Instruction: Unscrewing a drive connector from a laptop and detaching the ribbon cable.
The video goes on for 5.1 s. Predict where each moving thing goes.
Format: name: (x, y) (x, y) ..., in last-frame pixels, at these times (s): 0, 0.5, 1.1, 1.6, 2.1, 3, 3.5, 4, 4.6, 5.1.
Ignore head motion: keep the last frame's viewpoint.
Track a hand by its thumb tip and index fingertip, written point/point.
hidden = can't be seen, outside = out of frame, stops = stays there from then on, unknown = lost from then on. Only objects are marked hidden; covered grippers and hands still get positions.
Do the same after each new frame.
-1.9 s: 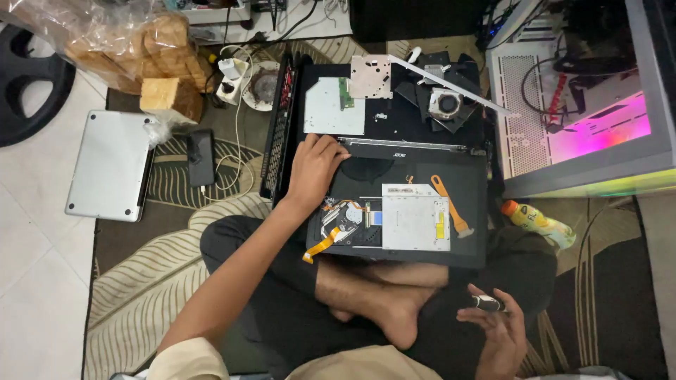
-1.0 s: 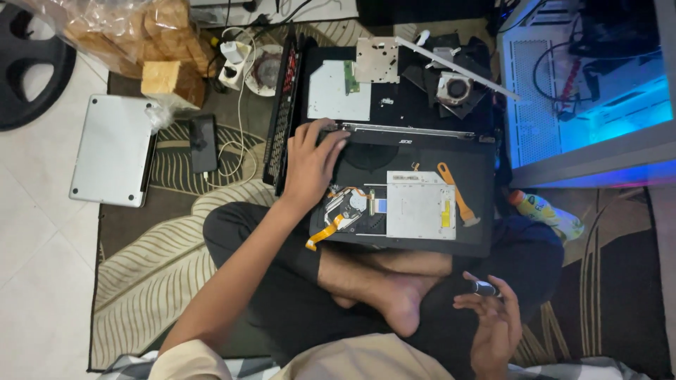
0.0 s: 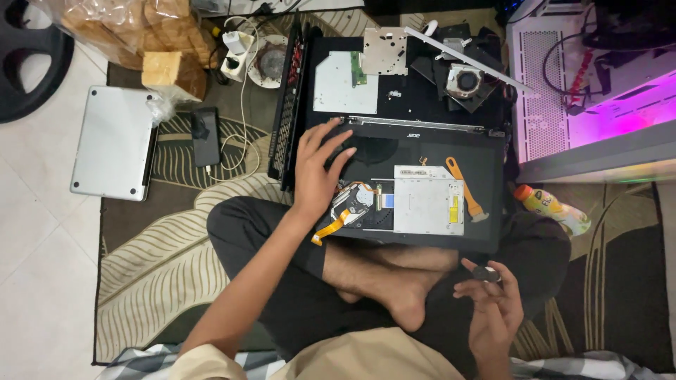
black and white screwdriver: (486, 273) (502, 237) (425, 142) (424, 118) (464, 185) (475, 316) (471, 312) (465, 314) (479, 323) (455, 316)
small orange flex connector piece: (424, 160) (424, 160) (424, 153) (420, 147) (412, 147) stops
left hand: (350, 149)/(351, 132) (391, 191)/(389, 189) (400, 201)/(394, 199) (402, 193)/(398, 191) (394, 235)/(396, 231) (393, 265)/(408, 264) (396, 267)/(414, 268) (394, 264)/(403, 264) stops
right hand: (483, 294)/(491, 263) (478, 245)/(466, 253) (427, 153)/(435, 156) (421, 141)/(432, 145) (450, 193)/(438, 188) (537, 353)/(448, 292) (524, 344)/(443, 295) (507, 334)/(432, 282) (455, 303)/(427, 280) (513, 353)/(430, 287)

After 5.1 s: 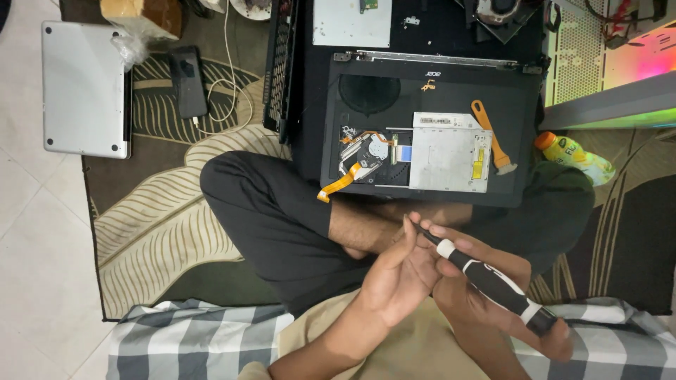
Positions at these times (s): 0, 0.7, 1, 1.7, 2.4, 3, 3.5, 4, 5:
black and white screwdriver: (490, 282) (468, 253) (480, 244) (471, 205) (407, 128) (379, 119) (359, 125) (358, 134) (364, 125)
left hand: (408, 221)/(417, 219) (407, 210)/(416, 205) (410, 210)/(420, 205) (399, 198)/(409, 187) (337, 158)/(323, 134) (342, 148)/(335, 132) (341, 148)/(334, 132) (340, 150)/(335, 133) (345, 156)/(336, 135)
right hand: (558, 323)/(460, 250) (436, 233)/(518, 283) (535, 269)/(456, 229) (444, 195)/(529, 202) (390, 140)/(446, 107) (373, 130)/(401, 96) (358, 136)/(368, 102) (355, 141)/(364, 117) (365, 138)/(376, 106)

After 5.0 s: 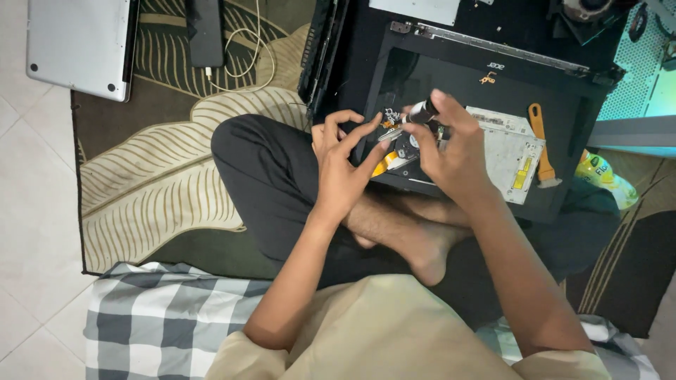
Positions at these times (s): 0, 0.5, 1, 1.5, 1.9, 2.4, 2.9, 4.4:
black and white screwdriver: (420, 112) (429, 108) (419, 112) (423, 108) (421, 112) (421, 119) (420, 120) (406, 186)
right hand: (416, 126)/(443, 93) (413, 120)/(456, 77) (403, 123)/(432, 89) (410, 121)/(446, 77) (409, 126)/(444, 90) (415, 127)/(444, 96) (412, 127)/(441, 98) (400, 191)/(402, 150)

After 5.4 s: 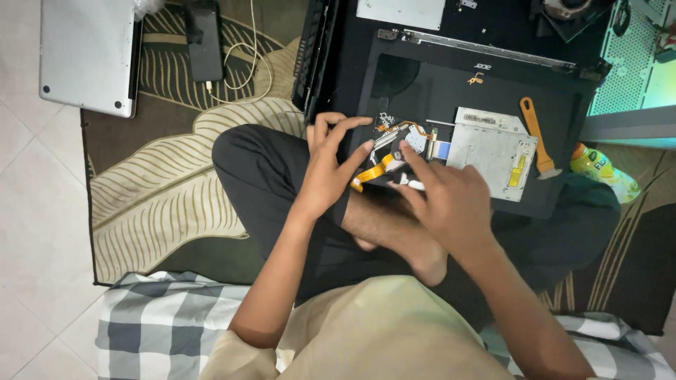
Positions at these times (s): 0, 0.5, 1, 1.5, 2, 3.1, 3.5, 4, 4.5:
black and white screwdriver: (412, 184) (412, 184) (398, 191) (390, 198) (401, 192) (482, 152) (505, 135) (514, 131) (513, 130)
drive laser pickup with orange ribbon cable: (384, 164) (386, 163) (377, 168) (365, 174) (372, 172) (366, 175) stops
left hand: (371, 144)/(371, 122) (373, 144)/(371, 121) (374, 145)/(372, 122) (374, 146)/(373, 123) (377, 144)/(376, 124) (376, 147)/(376, 130) (377, 133)/(384, 118) (398, 5)/outside (393, 3)/outside
right hand: (400, 188)/(405, 144) (398, 190)/(402, 145) (382, 201)/(391, 150) (375, 206)/(381, 160) (386, 199)/(391, 153) (474, 151)/(491, 107) (513, 119)/(535, 83) stops

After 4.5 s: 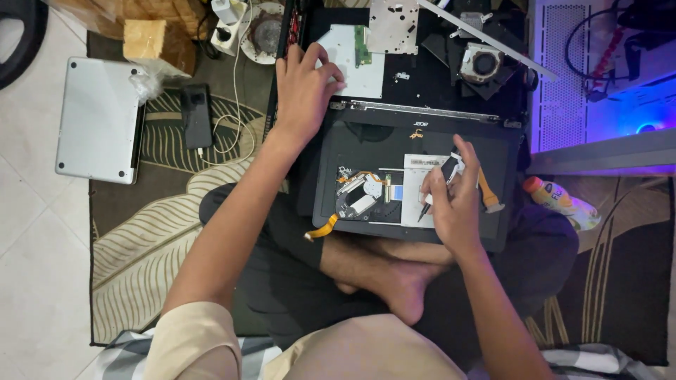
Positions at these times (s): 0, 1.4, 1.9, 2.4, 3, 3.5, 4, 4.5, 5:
black and white screwdriver: (444, 177) (440, 280) (433, 285) (428, 299) (426, 315) (423, 314) (417, 296) (425, 193) (408, 161)
left hand: (339, 82)/(337, 80) (382, 272)/(391, 273) (383, 275)/(391, 279) (382, 280)/(394, 282) (383, 284)/(392, 291) (385, 283)/(394, 290) (378, 263)/(387, 269) (341, 221)/(339, 208) (368, 190)/(367, 160)
right hand: (437, 171)/(454, 139) (432, 283)/(472, 280) (422, 281)/(462, 294) (409, 285)/(404, 298) (417, 301)/(458, 334) (416, 312)/(408, 296) (449, 315)/(405, 278) (404, 199)/(474, 180) (404, 174)/(447, 146)

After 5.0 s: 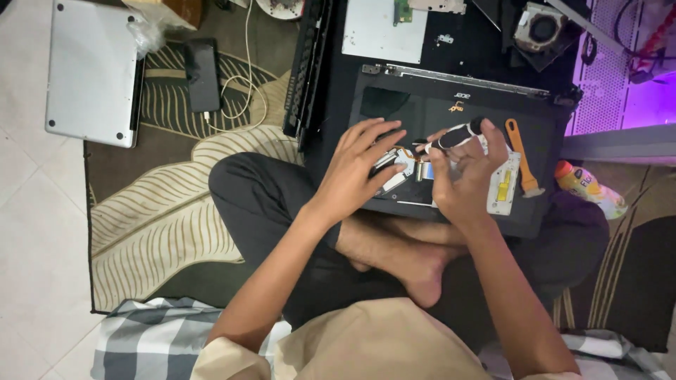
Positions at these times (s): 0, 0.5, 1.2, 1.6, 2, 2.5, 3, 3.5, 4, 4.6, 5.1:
black and white screwdriver: (452, 137) (448, 142) (434, 150) stops
left hand: (404, 167)/(406, 133) (405, 165)/(403, 135) (406, 172)/(409, 144) (404, 172)/(406, 147) (403, 171)/(406, 147) (400, 166)/(406, 148) (401, 166)/(405, 148) (401, 164)/(407, 146) (404, 170)/(406, 147) (404, 168)/(406, 145) (402, 175)/(403, 150)
right hand: (443, 151)/(502, 121) (437, 152)/(480, 124) (423, 159)/(453, 135) (419, 158)/(450, 132) (422, 156)/(453, 129) (423, 153)/(452, 128) (424, 158)/(453, 127) (428, 156)/(458, 135) (426, 152)/(457, 122) (425, 154)/(458, 124) (422, 155)/(458, 132)

